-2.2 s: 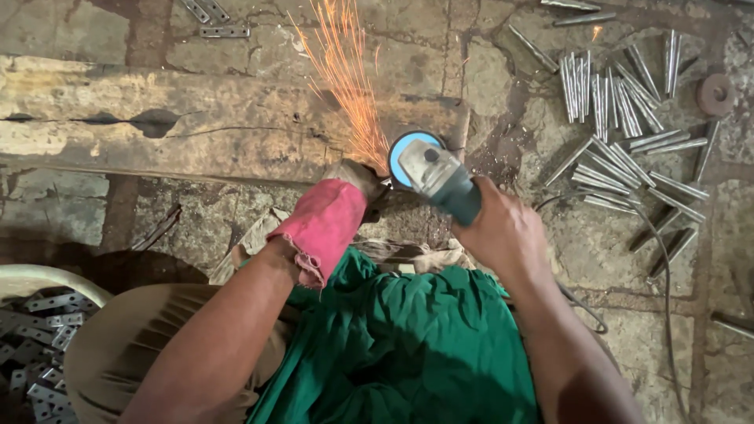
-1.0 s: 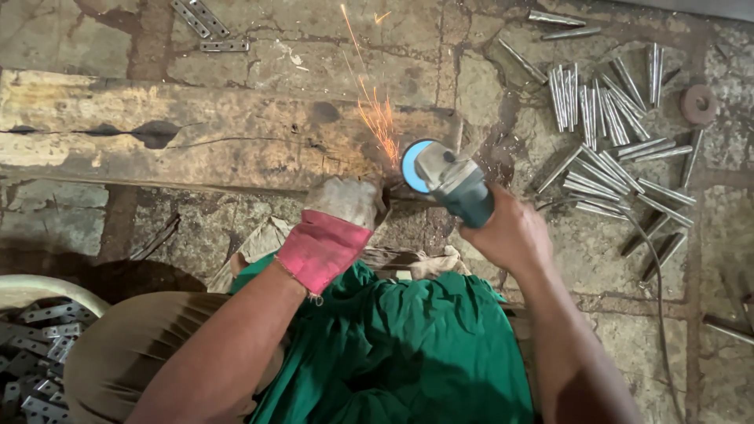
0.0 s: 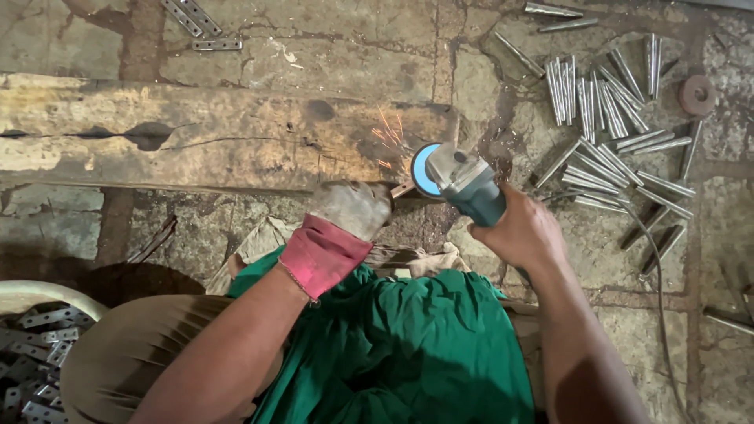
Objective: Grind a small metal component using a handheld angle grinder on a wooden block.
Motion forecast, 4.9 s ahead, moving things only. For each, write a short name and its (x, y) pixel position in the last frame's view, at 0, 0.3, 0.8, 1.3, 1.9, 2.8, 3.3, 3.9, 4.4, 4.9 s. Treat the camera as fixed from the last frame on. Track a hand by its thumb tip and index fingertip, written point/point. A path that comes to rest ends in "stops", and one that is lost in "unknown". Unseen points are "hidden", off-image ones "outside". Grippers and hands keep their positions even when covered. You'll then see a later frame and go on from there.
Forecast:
angle grinder with blue disc: (464, 184) (455, 185) (454, 174) (441, 167) (447, 173) (476, 185) (487, 195) (467, 206) (470, 203) (463, 193)
small metal hinge with holes: (401, 190) (399, 193) (402, 189) (406, 189) (404, 190) (402, 182) (393, 200) stops
left hand: (369, 213)/(369, 203) (369, 212)/(368, 207) (373, 216)/(372, 214) (383, 214)/(379, 211) (381, 213)/(379, 210) (372, 204)/(367, 200) (365, 226)/(364, 235) (362, 221)/(365, 215) (375, 215)/(371, 217) (371, 222)/(369, 222)
right hand: (472, 233)/(497, 195) (467, 231)/(492, 188) (466, 225)/(492, 184) (455, 216)/(481, 176) (457, 219)/(484, 173) (482, 232)/(508, 191) (490, 241)/(517, 200) (473, 250)/(491, 218) (480, 245)/(497, 206) (472, 240)/(495, 197)

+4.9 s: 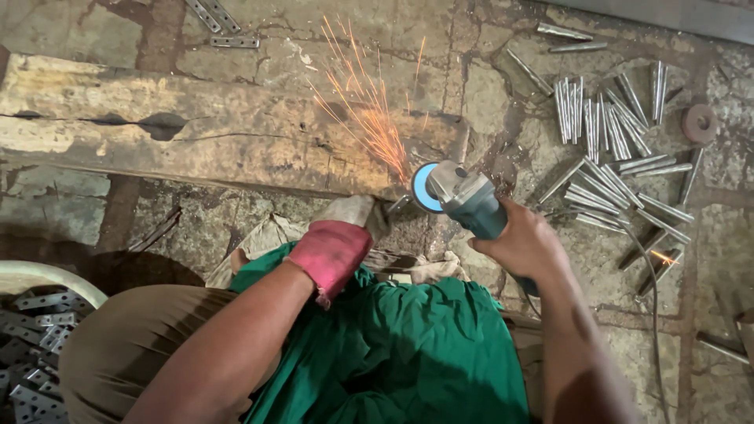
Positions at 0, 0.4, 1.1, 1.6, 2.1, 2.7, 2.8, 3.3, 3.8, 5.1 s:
angle grinder with blue disc: (467, 200) (479, 186) (496, 170) (463, 181) (455, 192) (445, 193) (454, 185) (446, 190) (465, 189) (451, 193)
small metal hinge with holes: (398, 205) (386, 177) (367, 174) (395, 191) (396, 196) (392, 198) (399, 195) (388, 197) stops
left hand: (376, 224)/(373, 223) (337, 199)/(335, 207) (362, 176)/(355, 180) (362, 213)/(358, 205) (363, 216)/(366, 198) (381, 219)/(367, 200) (375, 217)/(364, 217) (382, 210)/(373, 220) (377, 219)/(367, 227) (360, 261)/(358, 256)
right hand: (474, 245)/(497, 205) (481, 234)/(512, 189) (485, 218)/(512, 186) (470, 229)/(500, 184) (463, 239)/(487, 191) (458, 239)/(479, 194) (466, 234)/(487, 187) (460, 238)/(482, 192) (468, 233)/(499, 186) (459, 238)/(483, 194)

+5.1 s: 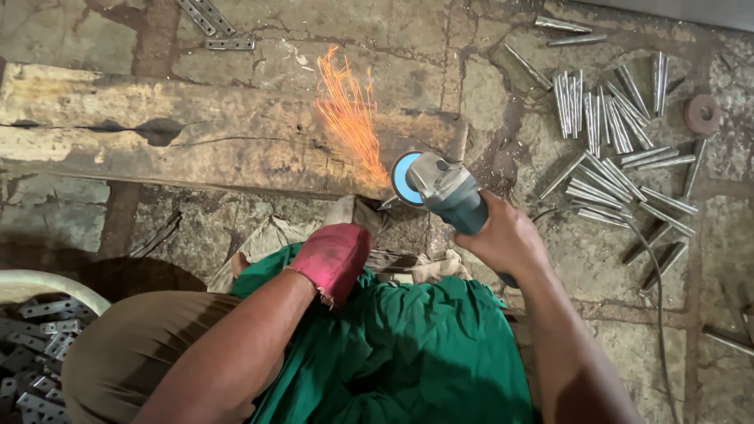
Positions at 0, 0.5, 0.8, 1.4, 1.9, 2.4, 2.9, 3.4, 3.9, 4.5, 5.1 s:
angle grinder with blue disc: (449, 193) (451, 195) (463, 194) (457, 196) (472, 195) (477, 190) (461, 203) (464, 195) (461, 197) (443, 191) (465, 171)
small metal hinge with holes: (388, 203) (389, 200) (391, 192) (389, 193) (393, 188) (387, 185) (394, 187) (392, 185) (391, 184) (380, 196) (396, 181)
left hand: (358, 263)/(356, 258) (353, 262)/(347, 259) (351, 239)/(347, 245) (347, 246)/(348, 249) (367, 206)/(363, 210) (366, 197)/(353, 195) (370, 195)/(361, 196) (359, 206)/(355, 193) (372, 206)/(366, 197) (343, 228)/(347, 224) (389, 202)/(358, 192)
right hand: (457, 238)/(481, 194) (461, 241)/(486, 192) (469, 240)/(499, 191) (464, 241)/(488, 200) (477, 241)/(502, 201) (480, 237)/(507, 196) (471, 248)/(495, 199) (471, 243)/(496, 198) (467, 244)/(495, 200) (458, 237)/(477, 188) (469, 220)/(503, 177)

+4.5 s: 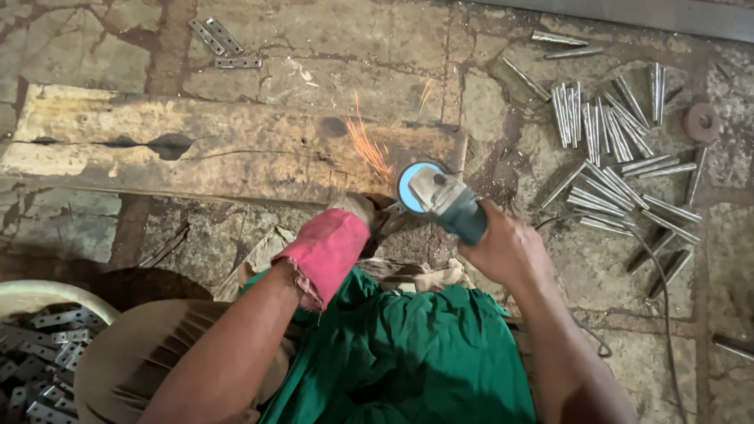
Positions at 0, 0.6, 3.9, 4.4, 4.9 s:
angle grinder with blue disc: (448, 201) (470, 181) hidden hidden (602, 202)
small metal hinge with holes: (388, 207) (403, 192) (255, 44) stops
left hand: (352, 240)/(356, 235) (396, 213)/(367, 204) outside outside (225, 207)/(211, 216)
right hand: (464, 246)/(482, 198) (476, 229)/(509, 185) unknown

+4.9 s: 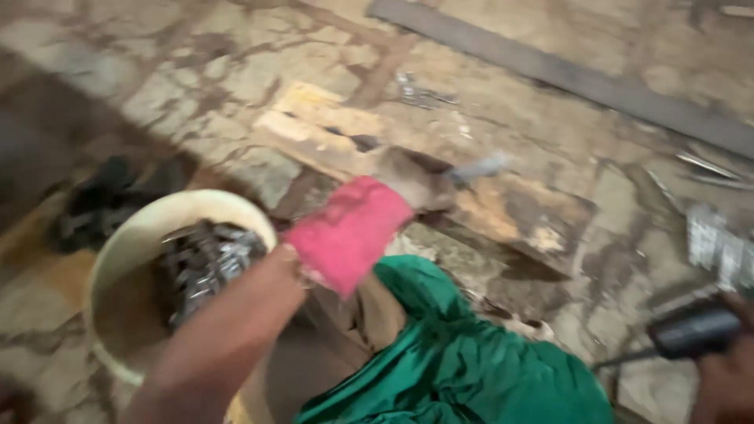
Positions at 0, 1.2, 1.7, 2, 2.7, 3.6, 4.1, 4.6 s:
angle grinder with blue disc: (695, 330) (564, 252) (558, 248) (555, 252) (567, 248) (552, 246) (584, 250) (573, 252)
small metal hinge with holes: (476, 170) (516, 249) (509, 237) (507, 235) (517, 235) (510, 230) (522, 236) (520, 241)
left hand: (378, 181)/(363, 184) (467, 250)/(465, 246) (465, 264)/(467, 259) (460, 268)/(466, 261) (450, 269)/(460, 259) (452, 273)/(464, 261) (458, 271)/(466, 264) (464, 271)/(468, 268)
right hand: (731, 296)/(749, 294) (565, 291)/(599, 267) (552, 283)/(593, 263) (553, 284)/(588, 264) (564, 282)/(597, 259) (551, 280)/(585, 253) (575, 286)/(617, 262) (567, 287)/(609, 263)

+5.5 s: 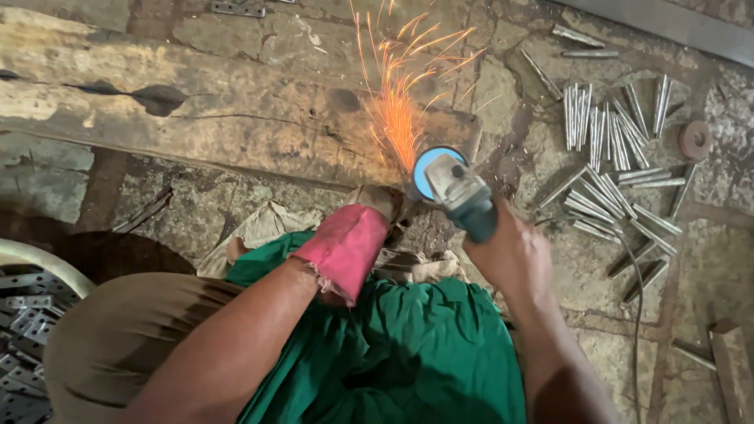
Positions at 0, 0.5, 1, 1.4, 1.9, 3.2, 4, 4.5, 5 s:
angle grinder with blue disc: (459, 193) (448, 192) (445, 188) (455, 192) (445, 184) (463, 183) (472, 169) (485, 173) (471, 178)
small metal hinge with holes: (409, 198) (409, 201) (407, 199) (413, 200) (410, 195) (416, 191) (420, 185) (397, 183) (410, 181)
left hand: (358, 274)/(364, 254) (369, 261)/(385, 236) (367, 249)/(381, 227) (358, 259)/(366, 240) (352, 264)/(356, 249) (361, 240)/(365, 237) (378, 236)/(379, 234) (347, 216)/(351, 216) (353, 219)/(359, 219)
right hand: (471, 236)/(496, 200) (461, 238)/(485, 199) (462, 233)/(482, 196) (466, 234)/(491, 195) (458, 227)/(480, 190) (466, 229)/(504, 186) (470, 216)/(504, 180) (483, 224)/(517, 187) (475, 228)/(508, 184)

